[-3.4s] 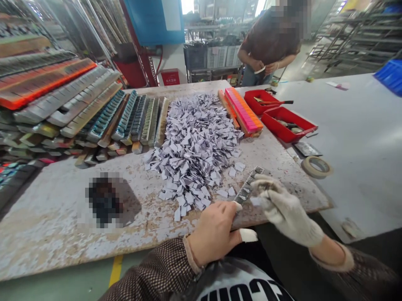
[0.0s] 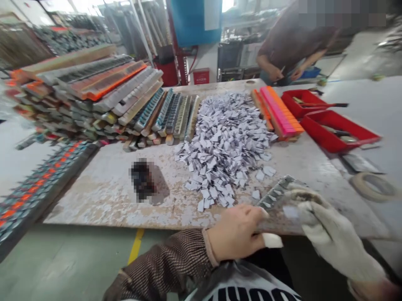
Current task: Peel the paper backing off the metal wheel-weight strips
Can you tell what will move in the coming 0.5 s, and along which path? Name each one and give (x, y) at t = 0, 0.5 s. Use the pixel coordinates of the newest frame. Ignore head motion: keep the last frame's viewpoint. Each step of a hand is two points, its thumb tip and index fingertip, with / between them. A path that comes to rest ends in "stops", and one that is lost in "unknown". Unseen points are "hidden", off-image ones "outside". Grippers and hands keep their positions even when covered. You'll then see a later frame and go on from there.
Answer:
left hand: (277, 244)/(265, 223) (250, 234)/(256, 218)
right hand: (304, 201)/(298, 199) (289, 185)/(285, 184)

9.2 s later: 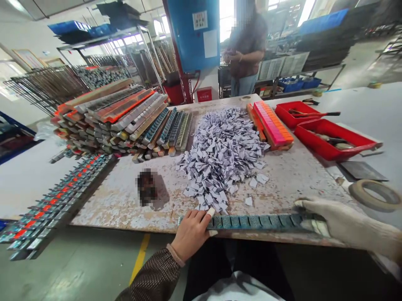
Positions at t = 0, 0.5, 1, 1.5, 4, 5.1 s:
teal slotted strip: (258, 222) (265, 203) (272, 204) (274, 202) (263, 206) (264, 205)
handful of small grey-white pieces: hidden hidden hidden hidden (243, 249) (234, 243)
left hand: (207, 228)/(212, 216) (216, 228)/(225, 212) (235, 238)/(236, 219) (239, 241)/(234, 224) (230, 249)/(222, 260) (232, 247)/(225, 236)
right hand: (298, 216)/(295, 212) (270, 207)/(265, 200) (252, 190)/(247, 191) (253, 193)/(249, 192) (237, 248)/(234, 245) (236, 233)/(233, 233)

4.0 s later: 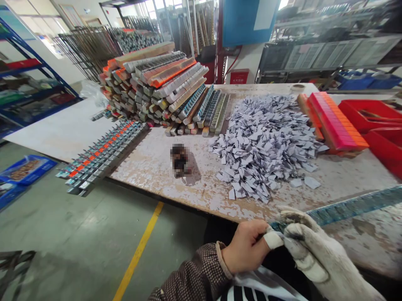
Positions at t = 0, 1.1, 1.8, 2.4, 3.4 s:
teal slotted strip: (342, 211) (325, 209) (317, 207) stops
handful of small grey-white pieces: (295, 247) (275, 236) (274, 235) (270, 235) (274, 234)
left hand: (289, 243)/(267, 248) (266, 238)/(260, 226) (268, 239)/(262, 227) (264, 239)/(261, 230) (268, 240)/(262, 228)
right hand: (286, 243)/(282, 238) (279, 227)/(273, 226) (276, 226)/(273, 225) (273, 226)/(267, 226) (275, 228)/(270, 229)

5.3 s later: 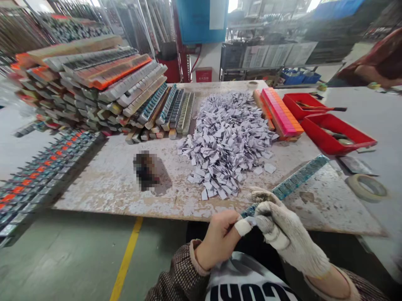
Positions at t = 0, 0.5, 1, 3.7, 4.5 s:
handful of small grey-white pieces: (261, 224) (271, 240) (260, 222) (273, 243) (261, 214)
left hand: (251, 222)/(234, 236) (258, 232)/(240, 244) (250, 239)/(238, 220) (272, 254)/(253, 254) (243, 235)/(237, 219)
right hand: (263, 203)/(252, 207) (271, 224)/(260, 218) (259, 216)/(260, 221) (263, 231)/(254, 228) (260, 207)/(260, 208)

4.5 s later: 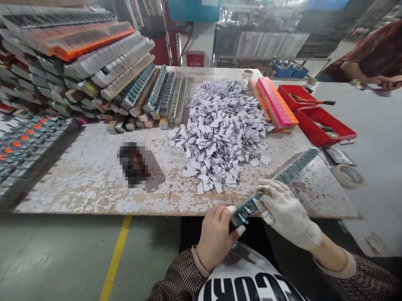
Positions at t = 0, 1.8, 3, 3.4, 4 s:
handful of small grey-white pieces: (260, 207) (242, 200) (276, 241) (266, 210) (255, 204)
left hand: (241, 227)/(235, 212) (237, 203)/(234, 195) (278, 259)/(254, 252) (259, 244)/(242, 220) (236, 230)/(231, 213)

